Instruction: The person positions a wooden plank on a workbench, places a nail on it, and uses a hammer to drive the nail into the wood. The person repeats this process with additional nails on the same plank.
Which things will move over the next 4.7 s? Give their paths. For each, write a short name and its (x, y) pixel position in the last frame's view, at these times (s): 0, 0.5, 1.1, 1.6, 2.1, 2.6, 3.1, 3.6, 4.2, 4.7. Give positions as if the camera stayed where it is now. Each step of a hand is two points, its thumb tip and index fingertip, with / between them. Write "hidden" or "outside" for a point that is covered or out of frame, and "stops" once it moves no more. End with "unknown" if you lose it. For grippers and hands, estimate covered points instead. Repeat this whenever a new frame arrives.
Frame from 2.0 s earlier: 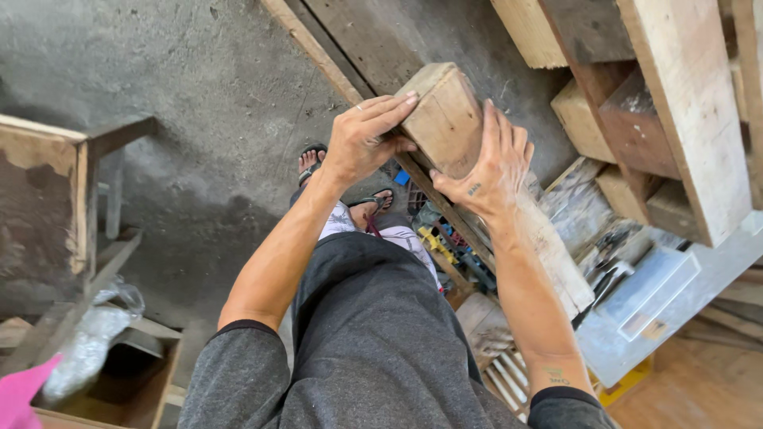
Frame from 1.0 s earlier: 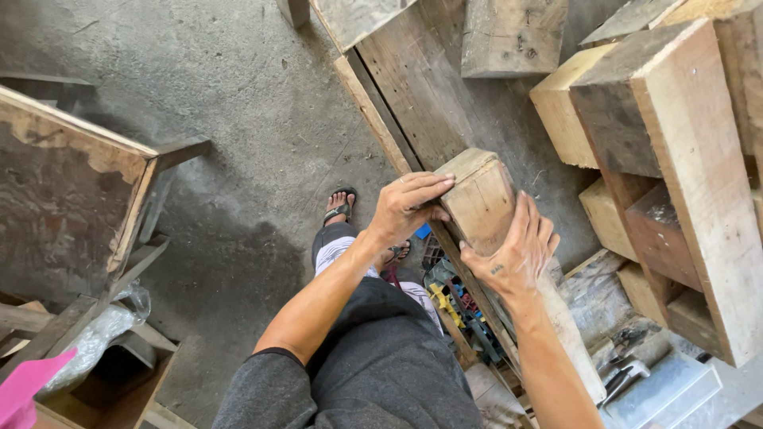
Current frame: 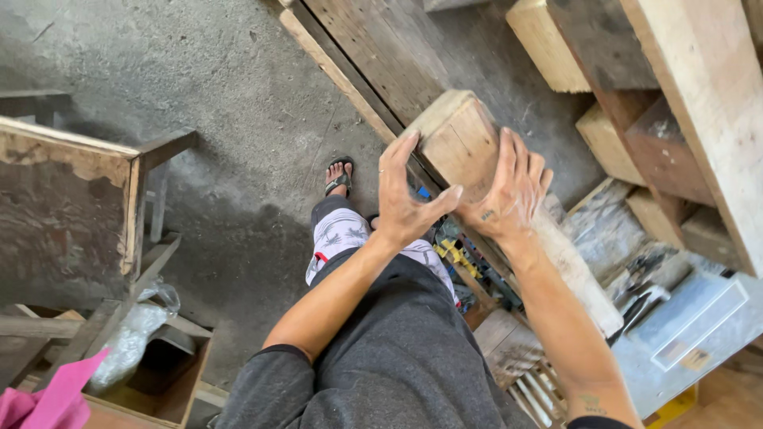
light wooden plank: (525, 220) (515, 222) (528, 232) (528, 232) (528, 232) (528, 232) (528, 232) (528, 232) (528, 232) (514, 205)
claw hammer with black grip: (632, 316) (632, 316) (632, 316) (632, 316) (632, 316) (664, 356) (716, 373) (604, 259) (544, 247) (541, 256)
small metal nail: hidden hidden (459, 165) hidden hidden hidden hidden (458, 154) (455, 145) (465, 153)
left hand: (453, 185)/(411, 134) (448, 169)/(413, 131) (449, 160)/(436, 137) (419, 134)/(418, 119) (412, 117)/(402, 112) (411, 113)/(399, 108) (428, 106)/(422, 100) (447, 119)/(443, 113) (449, 119)/(447, 112) (466, 145)/(410, 102)
right hand: (453, 191)/(508, 127) (535, 157)/(551, 125) (460, 136)/(464, 129) (430, 135)/(438, 118) (606, 322)/(616, 318) (591, 305)/(600, 310) (629, 286)/(635, 266) (554, 226)/(593, 178) (521, 208)/(547, 162) (523, 208)/(545, 163)

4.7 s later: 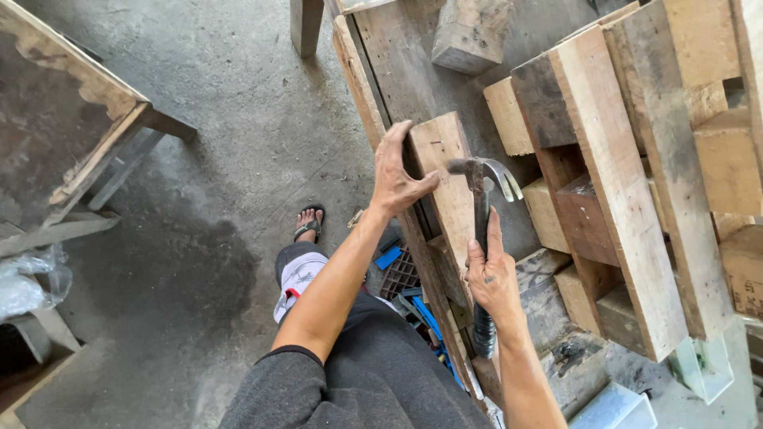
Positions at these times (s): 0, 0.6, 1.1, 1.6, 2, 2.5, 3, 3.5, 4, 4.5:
light wooden plank: (465, 238) (465, 239) (465, 250) (470, 255) (474, 253) (476, 258) (479, 256) (481, 266) (471, 268) (470, 268)
claw hammer with black grip: (482, 238) (484, 242) (479, 209) (480, 198) (486, 193) (488, 180) (492, 183) (463, 265) (430, 373) (366, 230)
left hand: (436, 174)/(403, 120) (440, 183)/(405, 126) (439, 180)/(403, 124) (442, 176)/(406, 121) (441, 177)/(408, 123) (440, 179)/(406, 123) (443, 175)/(407, 120) (423, 103)/(423, 98) (438, 143)/(442, 148) (436, 142)/(443, 146)
right hand: (472, 242)/(496, 208) (478, 247)/(502, 213) (472, 221)/(493, 184) (477, 216)/(489, 179) (490, 213)/(493, 184) (497, 203)/(502, 174) (494, 206)/(509, 171) (445, 272)/(488, 258) (391, 299)/(414, 307) (344, 224)/(384, 244)

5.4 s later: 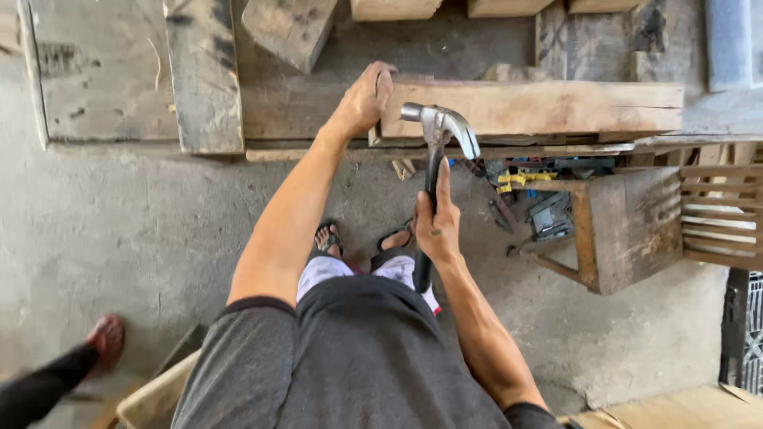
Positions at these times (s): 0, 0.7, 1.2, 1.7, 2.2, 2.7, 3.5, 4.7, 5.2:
light wooden plank: (533, 108) (527, 108) (525, 108) (535, 110) (546, 110) (539, 110) (550, 107) (526, 111) (495, 112)
claw hammer with black grip: (433, 181) (620, 207) (469, 196) (490, 286) (490, 205) (483, 183) (485, 188) (632, 240) (695, 116)
left hand: (389, 79)/(393, 70) (396, 77)/(399, 69) (388, 73)/(389, 58) (394, 153)/(379, 71) (434, 97)/(408, 78) (437, 102)/(412, 86) (443, 107)/(418, 87) (512, 96)/(471, 82) (500, 92)/(451, 73)
right hand: (436, 193)/(462, 164) (540, 225)/(563, 197) (463, 210)/(487, 172) (480, 289)/(497, 261) (477, 215)/(467, 200) (477, 198)/(468, 180) (476, 204)/(470, 183) (620, 253)/(619, 236) (668, 127)/(685, 109)

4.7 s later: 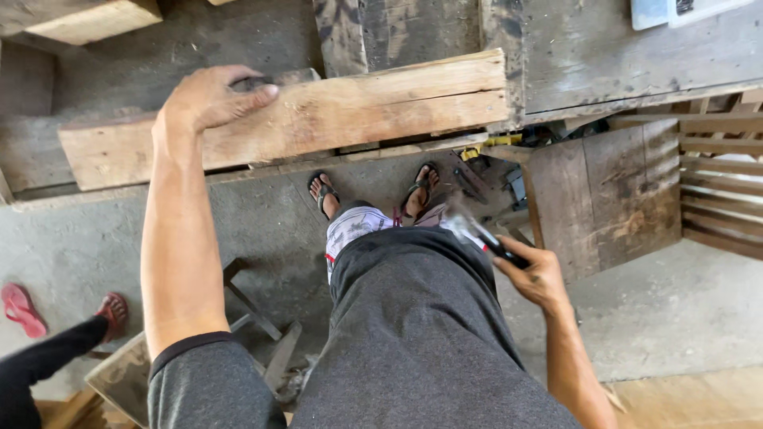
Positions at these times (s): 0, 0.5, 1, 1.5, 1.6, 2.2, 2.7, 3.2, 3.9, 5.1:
light wooden plank: (292, 119) (263, 122) (276, 109) stops
claw hammer with black grip: (501, 248) (578, 77) (575, 62) (575, 62) (575, 62) (575, 62) (575, 62) (569, 36) (556, 181) (388, 217)
small metal nail: hidden hidden hidden hidden hidden (447, 175) hidden hidden hidden (299, 116)
left hand: (280, 99)/(261, 79) (286, 89)/(242, 69) (323, 198)/(311, 193) (382, 179)/(376, 169) (386, 177)/(381, 166) (455, 176)/(460, 164) (297, 176)/(285, 158) (318, 137)/(263, 126) (300, 201)/(299, 196) (329, 110)/(323, 98)
right hand: (497, 260)/(502, 238) (561, 91)/(583, 62) outside outside outside (472, 152)/(468, 162) (613, 29)/(641, 5) (564, 45)/(584, 15) (578, 153)/(572, 140) (419, 242)/(423, 202)

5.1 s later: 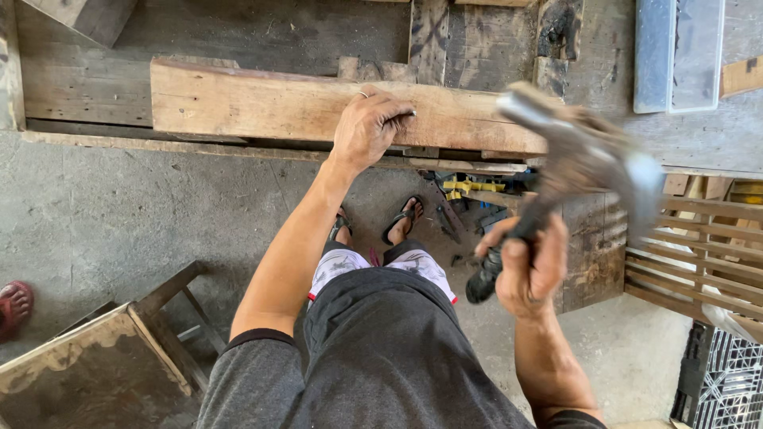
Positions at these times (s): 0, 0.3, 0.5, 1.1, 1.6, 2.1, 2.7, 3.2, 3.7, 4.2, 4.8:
claw hammer with black grip: (542, 205) (467, 181) (576, 186) (497, 195) (483, 212) (597, 156) (604, 160) (633, 228) (544, 174) (501, 167) (591, 189)
left hand: (412, 120)/(410, 108) (411, 121)/(412, 112) (401, 124)/(409, 111) (394, 85)/(395, 58) (396, 85)/(377, 73) (393, 93)/(384, 69) (388, 86)/(374, 64) (382, 77)/(373, 55) (382, 78)/(375, 46) (383, 97)/(378, 54) (389, 82)/(380, 52)
right hand: (514, 243)/(521, 209) (469, 200)/(486, 160) (526, 222)/(560, 177) (486, 216)/(508, 173) (475, 225)/(492, 188) (581, 162)/(597, 132) (575, 185)/(614, 149) (614, 234)/(625, 209) (533, 198)/(543, 168) (498, 181)/(509, 147) (556, 220)/(588, 177)

